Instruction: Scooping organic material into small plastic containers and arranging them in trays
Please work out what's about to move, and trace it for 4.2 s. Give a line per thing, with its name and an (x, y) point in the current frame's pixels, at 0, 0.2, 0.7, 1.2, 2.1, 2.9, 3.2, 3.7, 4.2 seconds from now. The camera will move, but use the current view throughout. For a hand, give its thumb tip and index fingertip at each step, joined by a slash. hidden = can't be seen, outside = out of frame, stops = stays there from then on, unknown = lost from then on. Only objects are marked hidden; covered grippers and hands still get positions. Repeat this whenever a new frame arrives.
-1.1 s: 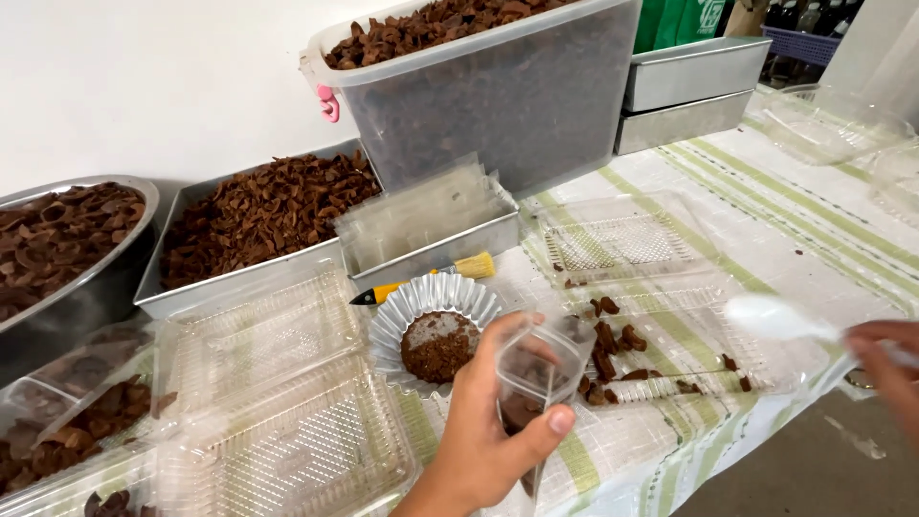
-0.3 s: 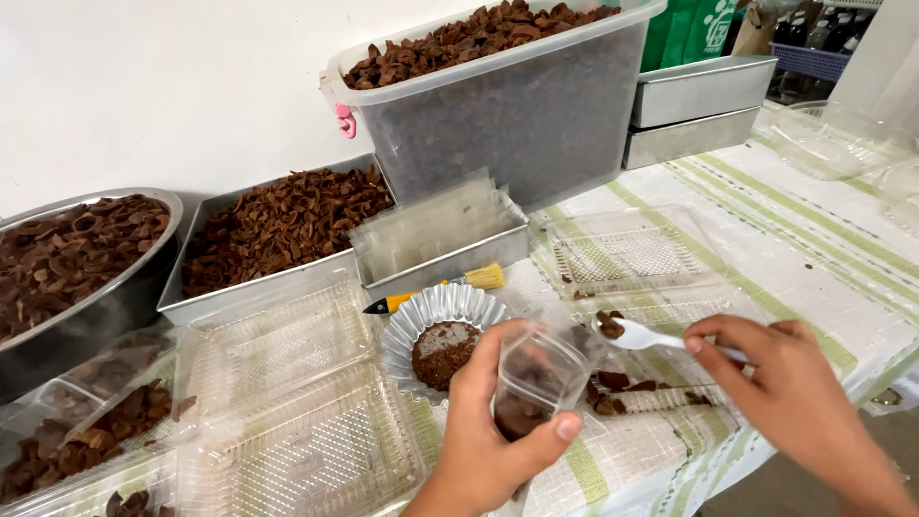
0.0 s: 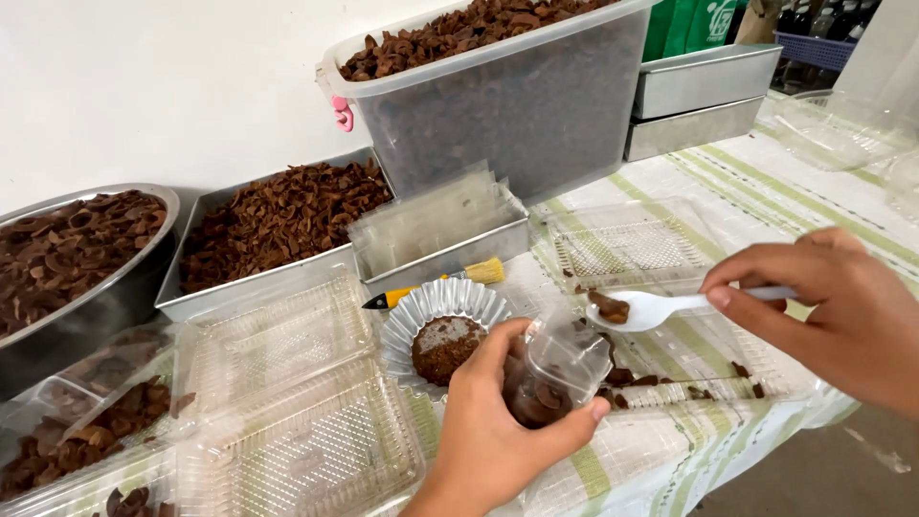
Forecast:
small clear plastic pouch: (551, 379) (551, 378) (542, 397) (564, 403) (558, 405) (516, 400) (509, 394) (532, 403) (538, 394)
white plastic spoon: (675, 303) (632, 313) (677, 295) (645, 363) (648, 315) (630, 247) (600, 306) (609, 340) (669, 353)
left hand: (601, 405)/(546, 337) (598, 402)/(541, 333) (584, 390)/(560, 343) (601, 407)/(587, 358) (612, 424)/(559, 349) (529, 369)/(531, 333) (534, 370)/(520, 329) (562, 387)/(545, 333) (566, 386)/(547, 332)
right hand: (711, 299)/(705, 304) (677, 315)/(665, 299) (707, 294)/(710, 285) (680, 362)/(674, 362) (687, 306)/(667, 302) (690, 250)/(670, 236) (638, 323)/(626, 303) (643, 351)/(623, 334) (719, 359)/(706, 343)

